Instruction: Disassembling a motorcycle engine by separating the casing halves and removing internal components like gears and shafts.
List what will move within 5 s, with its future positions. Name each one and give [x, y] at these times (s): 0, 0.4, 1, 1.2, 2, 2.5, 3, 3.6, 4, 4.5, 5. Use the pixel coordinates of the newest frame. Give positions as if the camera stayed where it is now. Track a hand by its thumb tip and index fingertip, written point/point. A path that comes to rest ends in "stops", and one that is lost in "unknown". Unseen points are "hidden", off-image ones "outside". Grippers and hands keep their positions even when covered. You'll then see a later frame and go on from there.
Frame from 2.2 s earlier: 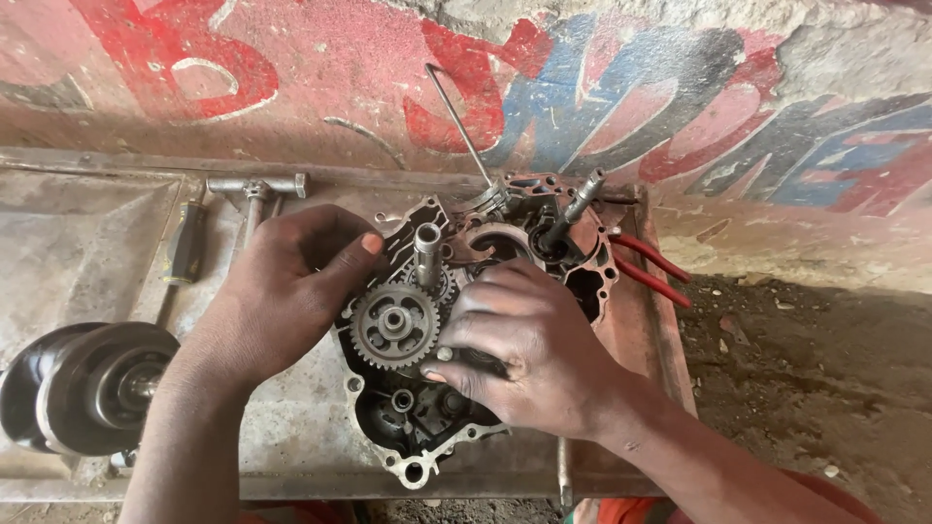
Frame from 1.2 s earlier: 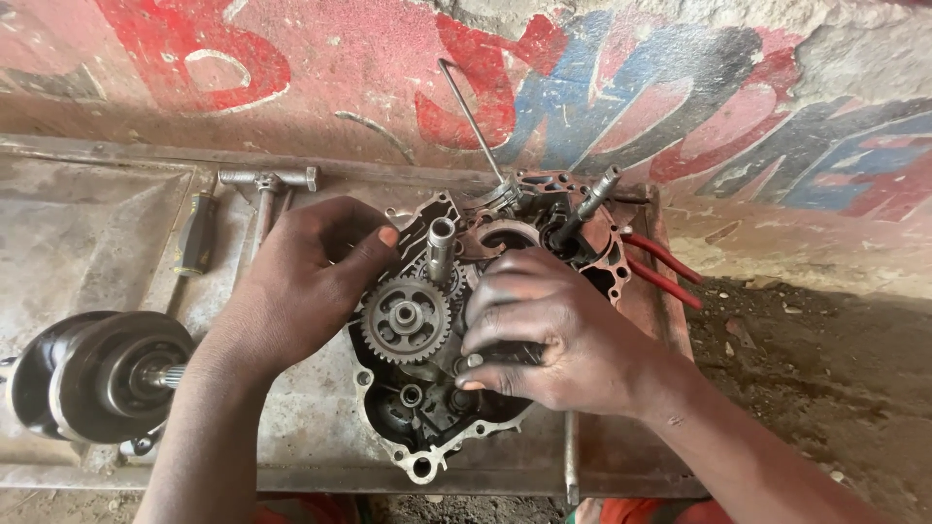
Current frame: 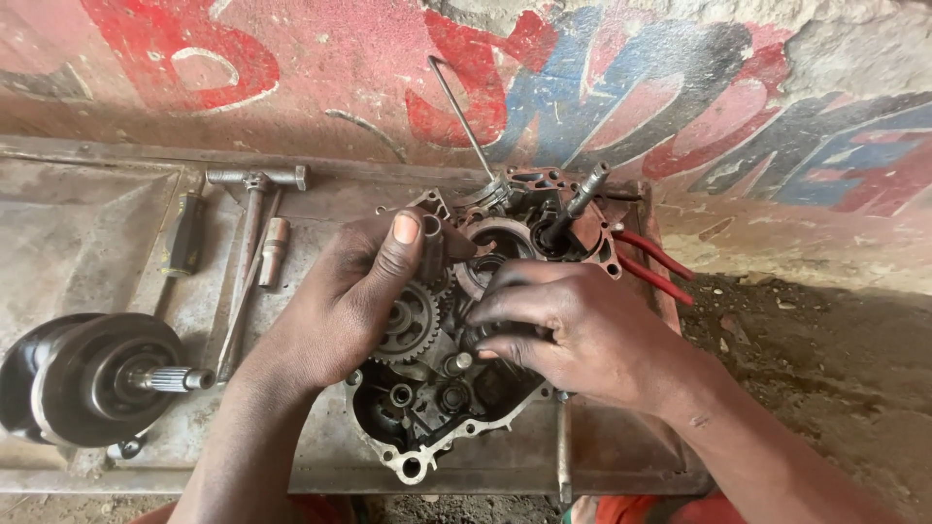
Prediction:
grooved cylindrical gear shift drum: [484, 326] [506, 310] [582, 222] [565, 208] [469, 214] [471, 246] [468, 239] [464, 208] [465, 209] [461, 203] [440, 188]
left hand: [413, 221]/[471, 252] [414, 219]/[474, 253] [416, 217]/[469, 247] [423, 220]/[437, 187] [479, 187]/[459, 139] [500, 211]/[481, 167] [498, 209]/[482, 169] [470, 183]/[451, 126] [470, 178]/[452, 125] [456, 174]/[432, 116] [415, 156]/[396, 106]
right hand: [481, 352]/[469, 319] [524, 301]/[512, 276] [642, 176]/[633, 167] [661, 182]/[639, 170] [493, 359]/[499, 349] [502, 365]/[470, 364] [508, 363]/[482, 361] [511, 363]/[487, 364] [503, 332]/[486, 337] [498, 285]/[491, 288] [499, 266]/[464, 251]

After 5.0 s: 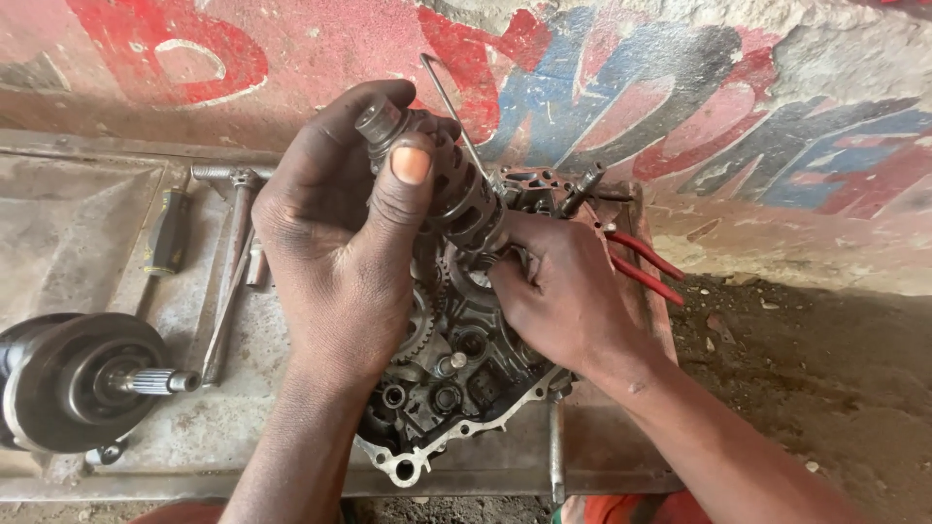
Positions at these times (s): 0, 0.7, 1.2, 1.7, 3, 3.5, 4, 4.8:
left hand: [417, 151]/[396, 99] [421, 151]/[405, 106] [425, 149]/[409, 102] [425, 147]/[407, 102] [431, 150]/[414, 102] [437, 149]/[420, 101] stops
right hand: [496, 264]/[461, 249] [480, 306]/[454, 274] [480, 344]/[489, 327] [506, 354]/[514, 351] [506, 344]/[495, 366] [492, 363]/[498, 371] [502, 360]/[487, 364] [514, 353]/[468, 354]

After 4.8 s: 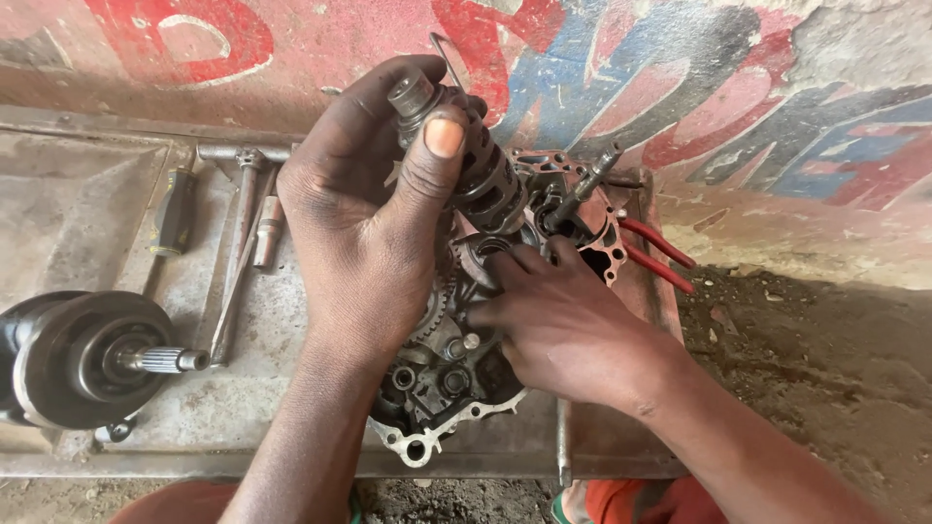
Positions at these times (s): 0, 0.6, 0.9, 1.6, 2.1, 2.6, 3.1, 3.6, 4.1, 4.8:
right hand: [523, 337]/[477, 338] [520, 342]/[515, 346] [519, 346]/[501, 348] [530, 352]/[499, 349] [525, 352]/[498, 348] [511, 355]/[503, 348] [521, 360]/[495, 352] [528, 341]/[490, 348] [516, 359]/[485, 341] [522, 348]/[492, 345]

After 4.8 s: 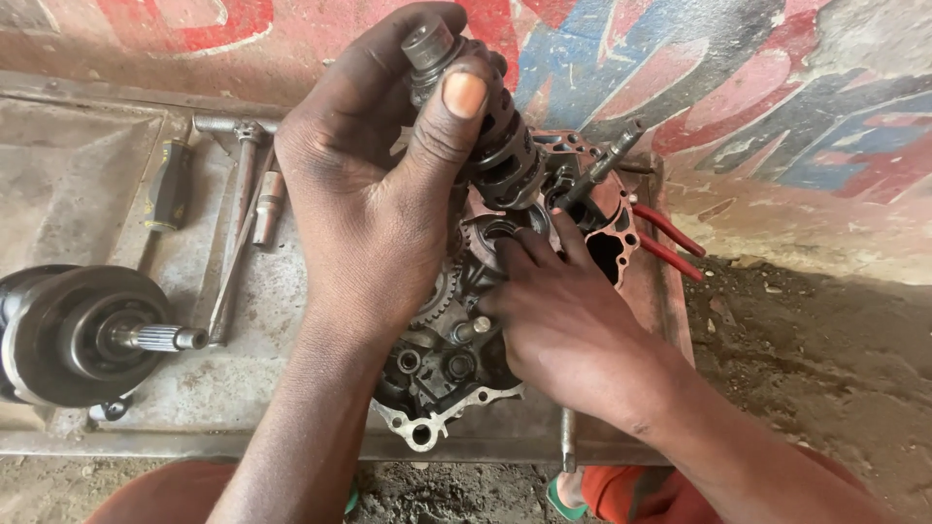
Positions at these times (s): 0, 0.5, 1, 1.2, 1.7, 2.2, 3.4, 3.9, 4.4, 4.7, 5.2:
left hand: [477, 76]/[460, 29] [472, 81]/[462, 35] [473, 81]/[463, 37] [474, 80]/[463, 34] [474, 77]/[464, 35] [471, 76]/[461, 26] [484, 85]/[474, 46] [481, 82]/[474, 61] [478, 84]/[475, 74] stops
right hand: [527, 334]/[496, 330] [536, 329]/[494, 328] [507, 353]/[513, 335] [524, 333]/[497, 337] [525, 335]/[509, 340] [521, 335]/[508, 338] [511, 330]/[487, 316] [512, 327]/[484, 324] [497, 323]/[487, 322] [497, 325]/[489, 319] [507, 332]/[516, 343]

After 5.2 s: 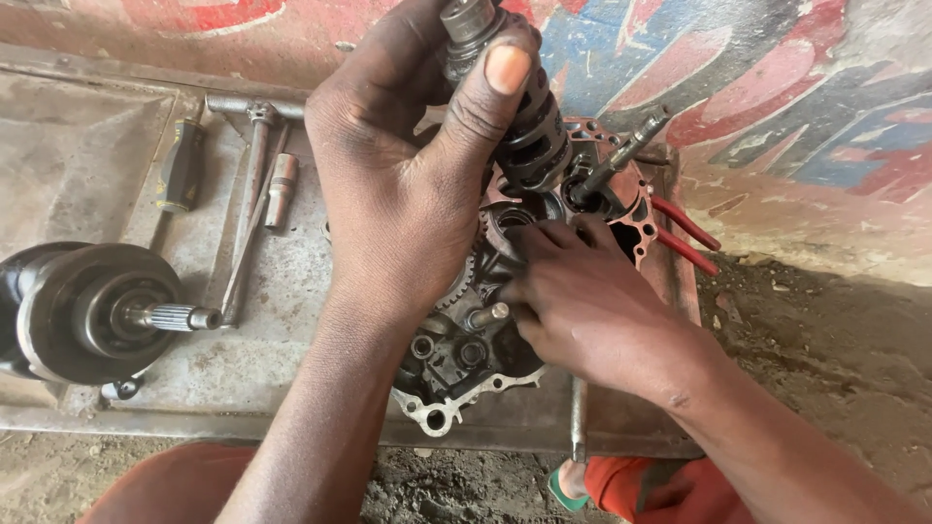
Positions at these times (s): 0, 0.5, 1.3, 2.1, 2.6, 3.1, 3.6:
left hand: [518, 51]/[514, 52] [519, 53]/[511, 46] [528, 53]/[514, 22] [533, 52]/[521, 33] [527, 52]/[514, 25] [531, 56]/[518, 43] [530, 55]/[521, 46]
right hand: [522, 321]/[531, 333] [540, 322]/[519, 323] [517, 328]/[506, 313] [534, 323]/[514, 314] [536, 326]/[510, 315] [528, 320]/[504, 301] [524, 315]/[503, 299]

